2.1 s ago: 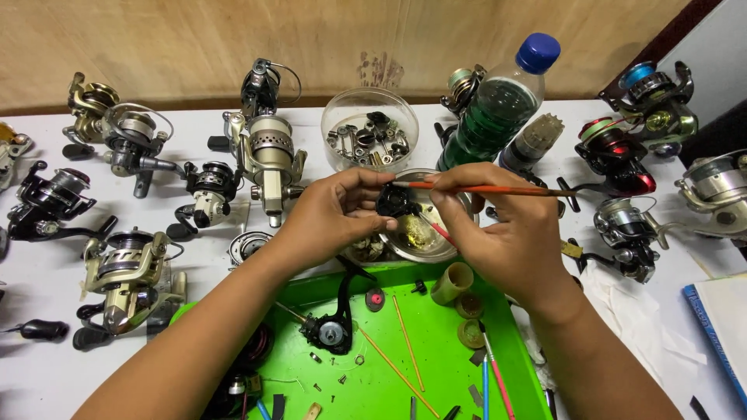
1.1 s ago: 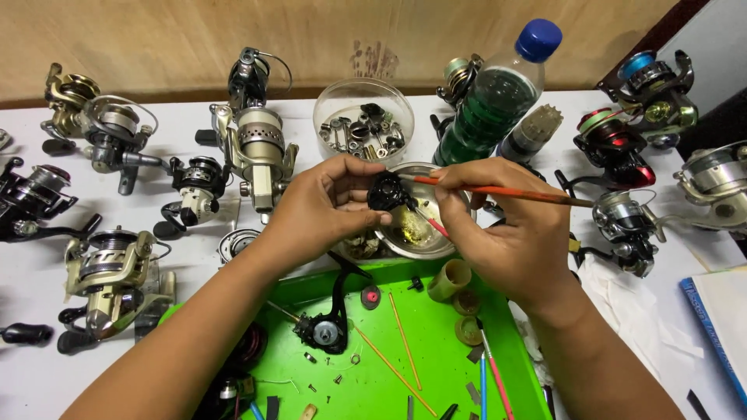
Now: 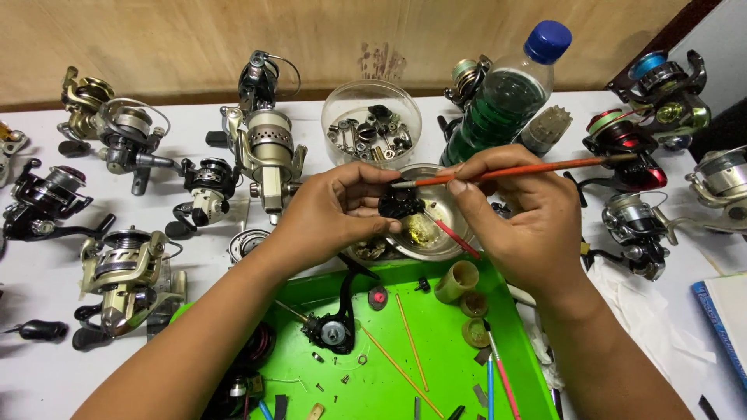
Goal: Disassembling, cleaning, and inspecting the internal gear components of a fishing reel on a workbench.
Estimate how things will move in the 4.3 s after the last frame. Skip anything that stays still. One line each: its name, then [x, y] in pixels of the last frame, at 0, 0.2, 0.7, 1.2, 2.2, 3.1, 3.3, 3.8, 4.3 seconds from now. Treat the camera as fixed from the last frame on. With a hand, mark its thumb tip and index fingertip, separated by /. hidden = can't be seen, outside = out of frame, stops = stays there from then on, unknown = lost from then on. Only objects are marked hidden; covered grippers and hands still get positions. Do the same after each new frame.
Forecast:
orange-handled paintbrush: [514, 170] [514, 172] [503, 181] [502, 192] [513, 185] [510, 191] [504, 192] [509, 183] [506, 188]
right hand: [457, 181]/[461, 179] [459, 183]/[463, 183] [453, 192]/[453, 196] [456, 200]/[450, 199] [461, 189]/[457, 187] [456, 192]/[454, 187] [452, 200]/[449, 196] [456, 195]/[452, 190] [456, 194]/[454, 189]

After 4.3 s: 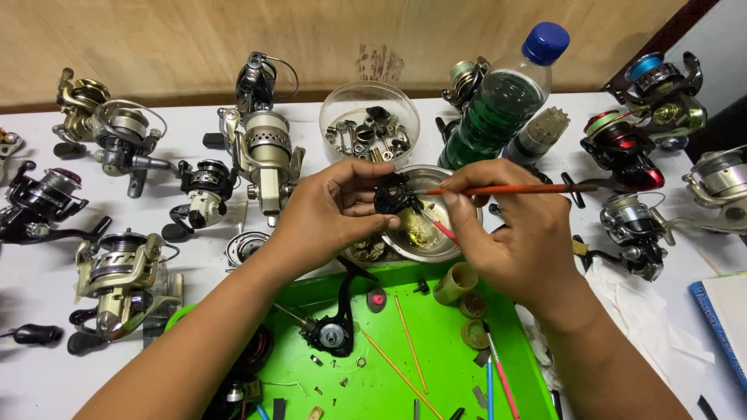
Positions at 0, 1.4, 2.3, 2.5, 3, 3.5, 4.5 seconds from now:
black reel side cover: [394, 194] [396, 199] [398, 203] [398, 201] [397, 199] [391, 194] [382, 174]
orange-handled paintbrush: [504, 189] [489, 206] [493, 200] [506, 192] [496, 188] [538, 153] [439, 194]
left hand: [398, 227]/[395, 175] [399, 231]/[398, 179] [399, 231]/[403, 179] [399, 227]/[404, 176] [394, 226]/[401, 172] [391, 223]/[390, 174] [358, 174]/[371, 149]
right hand: [455, 194]/[452, 190] [430, 205]/[432, 202] [439, 202]/[434, 199] [449, 192]/[445, 190] [445, 201]/[437, 201] [484, 170]/[482, 173] [427, 212]/[417, 204]

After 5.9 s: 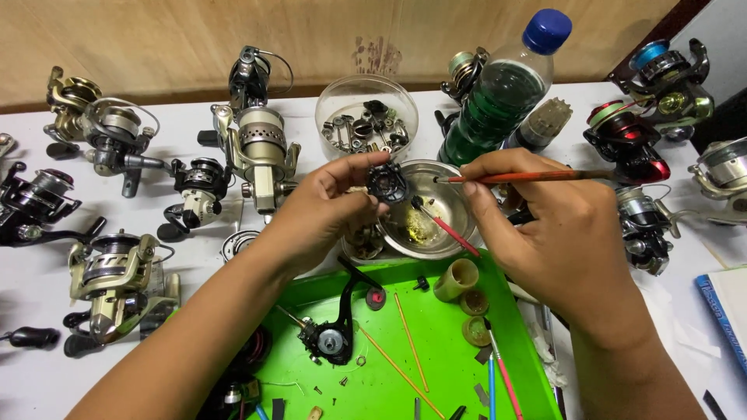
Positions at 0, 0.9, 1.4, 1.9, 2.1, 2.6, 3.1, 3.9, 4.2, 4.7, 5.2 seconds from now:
black reel side cover: [386, 183] [394, 181] [392, 176] [392, 175] [399, 181] [401, 182] [399, 180] [396, 177] [401, 184] stops
orange-handled paintbrush: [528, 176] [522, 187] [518, 192] [522, 192] [513, 205] [528, 206] [529, 196] [539, 155] [519, 172] [505, 192] [494, 208]
left hand: [373, 201]/[387, 157] [388, 209]/[379, 172] [388, 204]/[374, 167] [389, 201]/[374, 168] [394, 208]/[379, 171] [395, 208]/[382, 171] [395, 209]/[378, 173] [394, 208]/[372, 178] [399, 218]/[383, 187] [398, 215]/[382, 181] [394, 212]/[387, 176]
right hand: [472, 185]/[467, 179] [457, 192]/[453, 183] [456, 196]/[451, 186] [465, 191]/[459, 186] [454, 194]/[450, 195] [460, 194]/[459, 196] [465, 191]/[462, 186] [475, 169]/[474, 171] [456, 189]/[454, 186] [447, 195]/[445, 194] [442, 196]/[435, 198]

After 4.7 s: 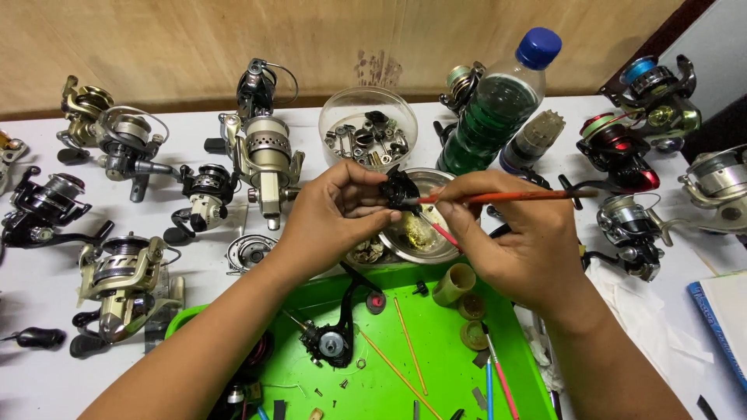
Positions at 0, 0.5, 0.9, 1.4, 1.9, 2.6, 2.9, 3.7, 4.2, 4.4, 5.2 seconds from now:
black reel side cover: [400, 189] [402, 194] [405, 196] [406, 196] [406, 198] [405, 196] [406, 192] [404, 189] [406, 192] [407, 197] [409, 202]
orange-handled paintbrush: [500, 197] [489, 212] [492, 204] [504, 194] [505, 206] [507, 199] [505, 196] [510, 201] [504, 203] [497, 206] [507, 196]
left hand: [398, 220]/[384, 187] [394, 218]/[388, 183] [395, 217]/[393, 181] [395, 220]/[395, 181] [396, 217]/[398, 180] [393, 212]/[400, 165] [393, 211]/[398, 173] [394, 214]/[390, 176] [396, 217]/[397, 176] [395, 217]/[401, 177] [395, 216]/[405, 176]

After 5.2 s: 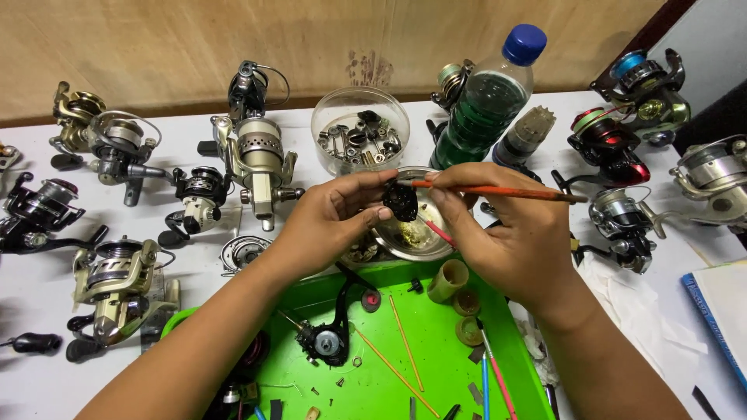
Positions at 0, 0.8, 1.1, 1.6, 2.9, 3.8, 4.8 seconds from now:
black reel side cover: [400, 199] [393, 193] [382, 190] [386, 208] [384, 209] [388, 216] [389, 219]
orange-handled paintbrush: [493, 190] [501, 185] [502, 172] [526, 168] [492, 203] [464, 202] [461, 207]
left hand: [387, 214]/[395, 174] [387, 211]/[392, 167] [387, 215]/[388, 170] [393, 238]/[386, 152] [392, 237]/[385, 149] [393, 241]/[387, 148] [397, 245]/[389, 153]
right hand: [436, 190]/[438, 183] [447, 184]/[444, 179] [441, 185]/[438, 183] [473, 183]/[468, 179] [445, 210]/[432, 199] [428, 214]/[418, 206] [423, 215]/[421, 210]

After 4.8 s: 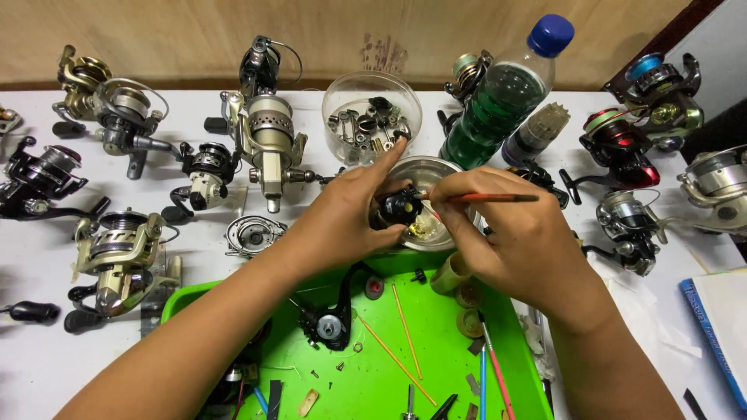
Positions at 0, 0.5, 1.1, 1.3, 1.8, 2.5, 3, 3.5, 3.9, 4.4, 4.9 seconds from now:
orange-handled paintbrush: [479, 197] [471, 194] [479, 189] [485, 188] [482, 179] [440, 185] [499, 167] [475, 206] [468, 210] [480, 204] [486, 203]
left hand: [404, 233]/[404, 140] [403, 231]/[404, 139] [402, 229]/[401, 139] [404, 231]/[405, 143] [398, 228]/[402, 147] [398, 222]/[403, 162] [396, 221]/[403, 169] [401, 223]/[407, 181] [406, 235]/[414, 191] stops
right hand: [439, 203]/[438, 197] [443, 210]/[436, 202] [452, 199]/[441, 194] [449, 199]/[442, 191] [445, 187]/[444, 182] [430, 199]/[418, 193] [462, 181]/[456, 176] [440, 204]/[431, 204] [435, 208]/[429, 210] [449, 212]/[443, 210] [458, 215]/[450, 213]

